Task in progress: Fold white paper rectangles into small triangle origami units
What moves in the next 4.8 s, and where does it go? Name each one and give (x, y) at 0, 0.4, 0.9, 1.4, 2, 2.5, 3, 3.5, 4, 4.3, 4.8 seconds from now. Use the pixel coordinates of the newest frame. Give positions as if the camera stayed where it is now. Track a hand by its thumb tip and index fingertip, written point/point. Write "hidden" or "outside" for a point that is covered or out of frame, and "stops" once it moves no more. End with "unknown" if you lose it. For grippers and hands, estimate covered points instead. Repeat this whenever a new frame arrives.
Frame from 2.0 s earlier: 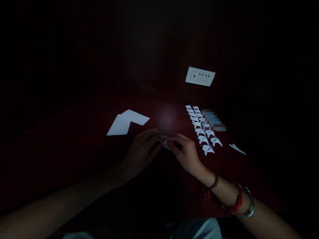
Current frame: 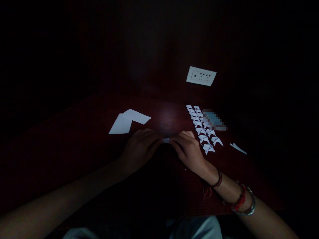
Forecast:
white paper being folded: (166, 141) (165, 146) (165, 154) (165, 157) (166, 155) (166, 150) (165, 147) (167, 150) (162, 146) (165, 146) (167, 148)
left hand: (161, 141)/(163, 141) (160, 142)/(161, 142) (162, 144)/(163, 145) (164, 146)/(164, 148) (163, 146)/(164, 146) (161, 142)/(162, 143) (157, 138)/(157, 138) (158, 148)/(161, 139) (156, 150)/(160, 143) (160, 149)/(162, 137) (163, 152)/(166, 137)
right hand: (173, 143)/(168, 143) (174, 140)/(170, 140) (172, 141)/(168, 144) (174, 141)/(171, 145) (171, 145)/(168, 142) (173, 142)/(171, 144) (169, 150)/(166, 144) (174, 145)/(173, 134) (173, 150)/(174, 134) (174, 149)/(170, 135) (176, 144)/(174, 133)

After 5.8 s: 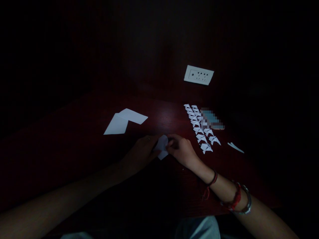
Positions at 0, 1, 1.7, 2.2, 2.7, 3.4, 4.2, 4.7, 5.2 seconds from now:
left hand: (160, 150)/(165, 136) (158, 146)/(161, 137) (158, 154)/(163, 150) (156, 148)/(162, 145) (158, 149)/(166, 142) (155, 148)/(164, 142) (156, 143)/(159, 129) (160, 142)/(159, 126) (162, 143)/(163, 128)
right hand: (169, 148)/(164, 138) (168, 147)/(165, 137) (175, 142)/(172, 141) (170, 148)/(166, 149) (170, 148)/(168, 148) (172, 150)/(175, 152) (167, 147)/(167, 140) (162, 149)/(162, 144) (163, 144)/(164, 143)

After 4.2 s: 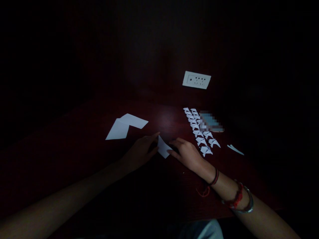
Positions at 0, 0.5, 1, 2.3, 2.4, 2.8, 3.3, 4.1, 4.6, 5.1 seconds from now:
white paper being folded: (163, 147) (163, 145) (166, 144) (167, 146) (167, 147) (166, 147) (164, 147) (164, 151) stops
left hand: (158, 147)/(161, 132) (163, 146)/(161, 130) (164, 146)/(165, 132) (164, 149)/(162, 133) (165, 150)/(163, 133) (163, 149)/(163, 134) (156, 145)/(158, 138) (157, 149)/(162, 145) (153, 153)/(161, 150) (152, 154)/(161, 150)
right hand: (169, 151)/(168, 144) (164, 152)/(164, 148) (166, 148)/(166, 147) (166, 147)/(167, 149) (165, 147)/(168, 150) (168, 147)/(168, 149) (175, 148)/(176, 149) (174, 149)/(169, 147) (176, 158)/(166, 156) (176, 157)/(169, 153)

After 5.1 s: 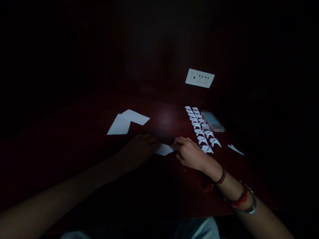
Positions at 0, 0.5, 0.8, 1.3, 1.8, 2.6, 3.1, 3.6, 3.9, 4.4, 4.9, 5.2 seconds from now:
white paper being folded: (164, 149) (163, 146) (164, 148) (168, 146) (166, 146) (167, 146) (166, 149) (165, 151) (165, 149) (167, 143) (168, 145) (168, 148)
left hand: (153, 149)/(162, 146) (157, 149)/(162, 142) (161, 151)/(164, 141) (163, 154)/(165, 148) (162, 152)/(166, 137) (164, 151)/(167, 132) (163, 151)/(166, 144) (164, 146)/(164, 146) (163, 144)/(164, 142) (165, 144)/(167, 143) (165, 144)/(165, 143) (164, 145)/(166, 146)
right hand: (177, 153)/(170, 149) (177, 147)/(173, 138) (172, 146)/(168, 143) (173, 138)/(174, 132) (172, 142)/(174, 130) (174, 143)/(172, 127) (175, 147)/(169, 146) (171, 148)/(168, 144) (171, 146)/(167, 141) (173, 144)/(171, 141) (172, 143)/(171, 143) (171, 143)/(168, 144)

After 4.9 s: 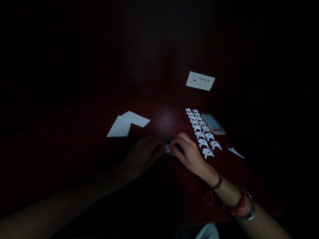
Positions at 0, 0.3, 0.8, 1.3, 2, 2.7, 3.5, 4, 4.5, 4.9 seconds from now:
white paper being folded: (168, 149) (167, 153) (168, 153) (168, 155) (164, 154) (162, 161) stops
left hand: (165, 149)/(165, 147) (164, 150)/(166, 151) (163, 152)/(166, 148) (164, 152)/(165, 152) (160, 149)/(161, 150) (148, 166)/(166, 164) (149, 170)/(164, 165) (149, 170)/(165, 164) (148, 170)/(164, 164) (145, 169)/(165, 165)
right hand: (172, 147)/(170, 148) (170, 148)/(168, 148) (173, 146)/(171, 148) (171, 149)/(170, 151) (170, 153)/(166, 144) (170, 165)/(165, 162) (170, 157)/(170, 160) (168, 157)/(169, 158) (170, 156)/(166, 156) (172, 164)/(164, 164)

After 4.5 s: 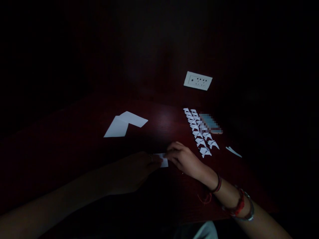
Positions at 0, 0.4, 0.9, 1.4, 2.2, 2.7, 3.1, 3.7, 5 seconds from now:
left hand: (148, 172)/(164, 166) (145, 171)/(165, 167) (146, 169)/(162, 165) (149, 165)/(163, 163) (149, 167)/(165, 162) (144, 164)/(167, 163) (146, 165)/(165, 164) (146, 166)/(163, 161) (152, 166)/(164, 165)
right hand: (169, 157)/(165, 157) (172, 165)/(163, 165) (176, 158)/(168, 160) (169, 155)/(163, 148) (171, 156)/(165, 146) (169, 156)/(165, 154) (172, 163)/(168, 166) (173, 162)/(165, 163) (172, 160)/(169, 159)

